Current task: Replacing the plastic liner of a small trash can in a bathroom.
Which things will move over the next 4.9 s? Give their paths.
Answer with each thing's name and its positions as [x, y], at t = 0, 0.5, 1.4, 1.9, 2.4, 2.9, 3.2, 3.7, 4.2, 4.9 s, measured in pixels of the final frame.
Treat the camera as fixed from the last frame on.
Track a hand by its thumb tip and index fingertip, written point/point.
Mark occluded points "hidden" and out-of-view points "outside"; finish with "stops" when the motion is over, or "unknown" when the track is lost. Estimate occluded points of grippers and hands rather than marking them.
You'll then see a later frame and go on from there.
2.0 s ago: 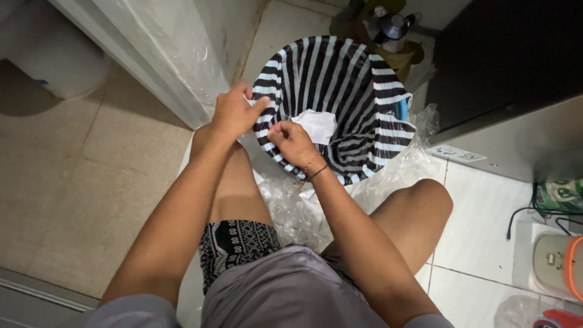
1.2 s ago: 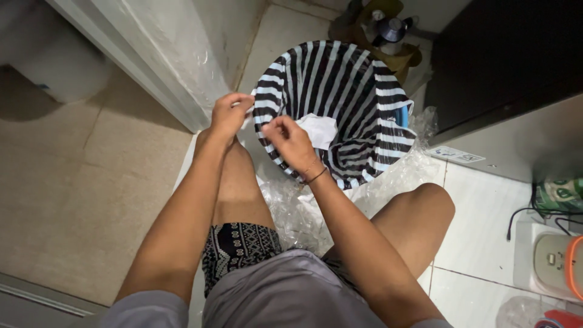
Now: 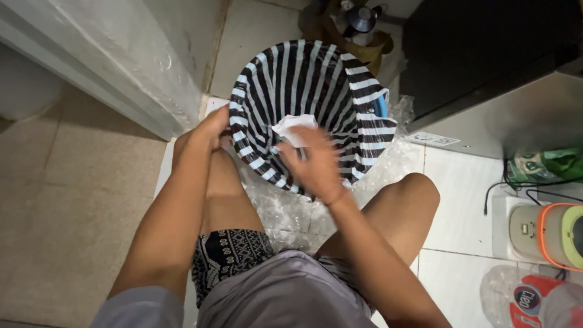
striped plastic bag liner: [310, 111] [310, 116] [327, 119] [322, 119] [325, 120] [329, 121] [331, 124] [332, 133] [319, 129] [313, 123]
small blue trash can: [310, 121] [310, 126] [325, 128] [323, 128] [322, 130] [326, 132] [326, 134] [329, 141] [319, 138] [313, 132]
left hand: [234, 103]/[243, 113] [237, 110]/[249, 110] [249, 133]/[251, 129] [248, 140]/[250, 138] [240, 132]/[246, 129] [256, 132]/[249, 124] [257, 128]/[256, 128] [259, 131]/[259, 137] [243, 116]/[238, 122] [242, 118]/[241, 124]
right hand: [280, 148]/[289, 131] [364, 108]/[388, 96] [261, 134]/[259, 135] [270, 125]/[273, 127] [277, 125]/[281, 126] [270, 106]/[277, 97] [291, 92]/[296, 90] [307, 118]/[310, 113] [273, 177]/[272, 176] [340, 138]/[356, 129]

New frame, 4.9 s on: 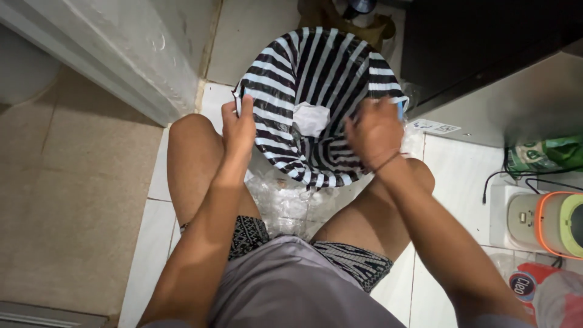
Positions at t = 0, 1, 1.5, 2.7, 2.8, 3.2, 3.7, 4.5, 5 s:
striped plastic bag liner: [319, 105] [322, 87] [304, 77] [306, 77] [304, 77] [302, 77] [305, 76] [299, 80] [299, 82]
small blue trash can: [319, 115] [321, 100] [304, 88] [306, 88] [304, 87] [302, 87] [305, 87] [299, 90] [299, 91]
left hand: [247, 98]/[245, 105] [255, 111]/[257, 116] [232, 101]/[235, 106] [274, 150]/[279, 146] [278, 151]/[281, 146] [278, 155]/[281, 156] [287, 159]/[290, 159] [293, 154]/[287, 152] [300, 155]/[296, 156]
right hand: [347, 120]/[363, 111] [275, 133]/[272, 138] [259, 117]/[264, 117] [288, 136]/[285, 133] [287, 141]/[291, 140] [290, 147]/[292, 141] [301, 159]/[307, 152] [364, 111]/[362, 118] [369, 119]/[369, 127]

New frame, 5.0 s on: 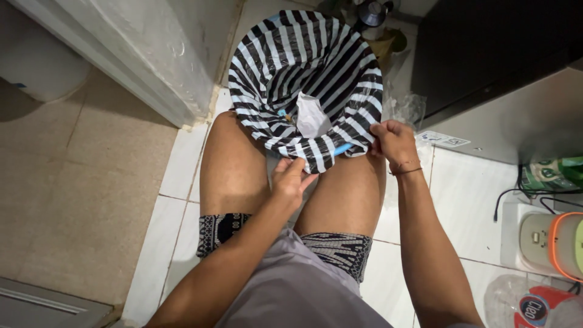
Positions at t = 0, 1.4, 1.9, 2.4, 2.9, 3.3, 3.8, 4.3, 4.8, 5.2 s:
striped plastic bag liner: [306, 88] [303, 82] [297, 78] [296, 79] [296, 85] [296, 79] [297, 80] [302, 82] [320, 93] [323, 96]
small blue trash can: [306, 97] [303, 92] [297, 88] [296, 89] [296, 93] [296, 89] [296, 90] [302, 92] [318, 103] [321, 105]
left hand: [304, 159]/[300, 160] [314, 155]/[309, 148] [313, 152]/[305, 148] [314, 156]/[307, 149] [313, 158]/[310, 156] [314, 160]/[313, 156] [236, 92]/[211, 67] [258, 131]/[252, 127] [247, 75]/[232, 65] [267, 87]/[249, 74]
right hand: [374, 126]/[373, 134] [364, 131]/[367, 127] [353, 122]/[352, 125] [364, 111]/[354, 106] [361, 113]/[356, 112] [359, 118]/[353, 113] [348, 122]/[343, 122] [368, 112]/[355, 112] [377, 127]/[369, 124] [380, 126]/[373, 126]

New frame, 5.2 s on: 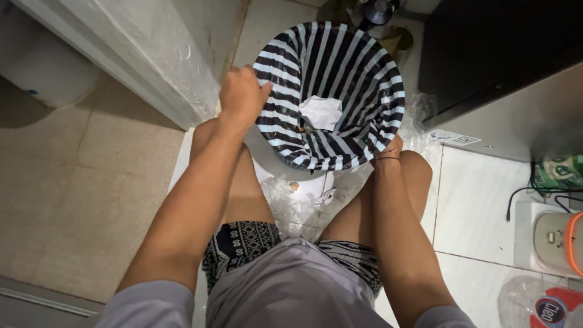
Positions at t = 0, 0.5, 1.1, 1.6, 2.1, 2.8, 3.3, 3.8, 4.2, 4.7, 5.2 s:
striped plastic bag liner: [328, 95] [324, 96] [338, 104] [335, 102] [331, 104] [334, 103] [329, 100] [324, 101] [317, 98] stops
small blue trash can: [326, 104] [322, 106] [335, 114] [334, 111] [329, 113] [333, 112] [328, 109] [323, 109] [316, 108] stops
left hand: [271, 87]/[253, 75] [245, 87]/[256, 94] [264, 103]/[270, 110] [259, 106]/[268, 107] [251, 100]/[270, 107] [259, 104]/[267, 110] [243, 101]/[264, 107] [254, 123]/[261, 123] [244, 118]/[250, 131] [251, 124]/[253, 128] [250, 123]/[253, 125]
right hand: [387, 124]/[380, 124] [386, 124]/[381, 126] [330, 110]/[336, 106] [291, 130]/[296, 123] [285, 134]/[289, 125] [273, 165]/[269, 140] [267, 147]/[280, 134] [281, 140]/[290, 134] [286, 136]/[292, 134] [265, 160]/[266, 142] [277, 167]/[269, 148]

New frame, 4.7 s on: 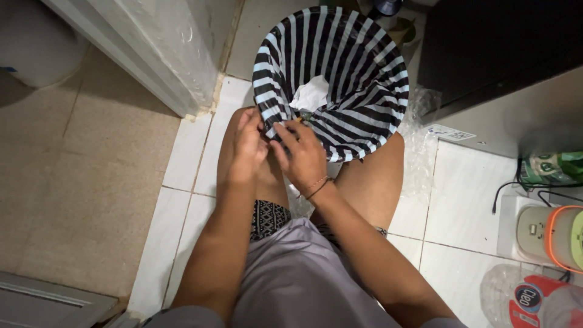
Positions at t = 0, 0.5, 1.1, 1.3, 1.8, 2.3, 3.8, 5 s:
striped plastic bag liner: [331, 83] [328, 82] [328, 84] [319, 86] [321, 77] [319, 77] [317, 75] [318, 70]
small blue trash can: [329, 93] [327, 91] [326, 94] [318, 96] [320, 88] [317, 88] [315, 86] [317, 81]
left hand: [256, 109]/[258, 113] [255, 108]/[258, 111] [246, 113]/[254, 108] [249, 114]/[256, 116] [271, 137]/[283, 134] [276, 147]/[284, 141] [252, 122]/[261, 118] [260, 107]/[261, 111]
right hand: [275, 143]/[277, 124] [288, 150]/[282, 129] [282, 152]/[286, 123] [295, 146]/[291, 136] [395, 98]/[378, 100] [342, 158]/[336, 159] [338, 151]/[332, 146] [343, 137]/[347, 136]

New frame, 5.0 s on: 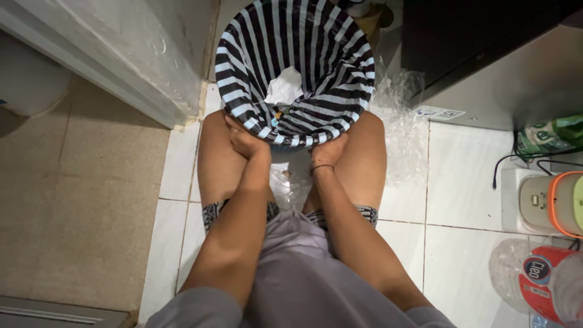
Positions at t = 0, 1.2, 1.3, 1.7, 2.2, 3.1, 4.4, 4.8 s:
striped plastic bag liner: [295, 70] [256, 65] [257, 68] [256, 69] [273, 62] [272, 67] [279, 78] [289, 77]
small blue trash can: [295, 81] [258, 77] [258, 80] [258, 81] [274, 74] [273, 77] [279, 86] [289, 85]
left hand: [240, 114]/[242, 118] [243, 120]/[249, 124] [261, 151]/[266, 152] [315, 124]/[305, 107] [292, 143]/[301, 130] [342, 125]/[337, 74] [299, 155]/[322, 127] [253, 151]/[256, 146]
right hand: [330, 133]/[335, 131] [306, 126]/[300, 123] [301, 124]/[297, 122] [308, 124]/[303, 130] [340, 102]/[339, 103] [344, 133]/[339, 123] [343, 83]/[355, 62] [351, 62]/[362, 67]

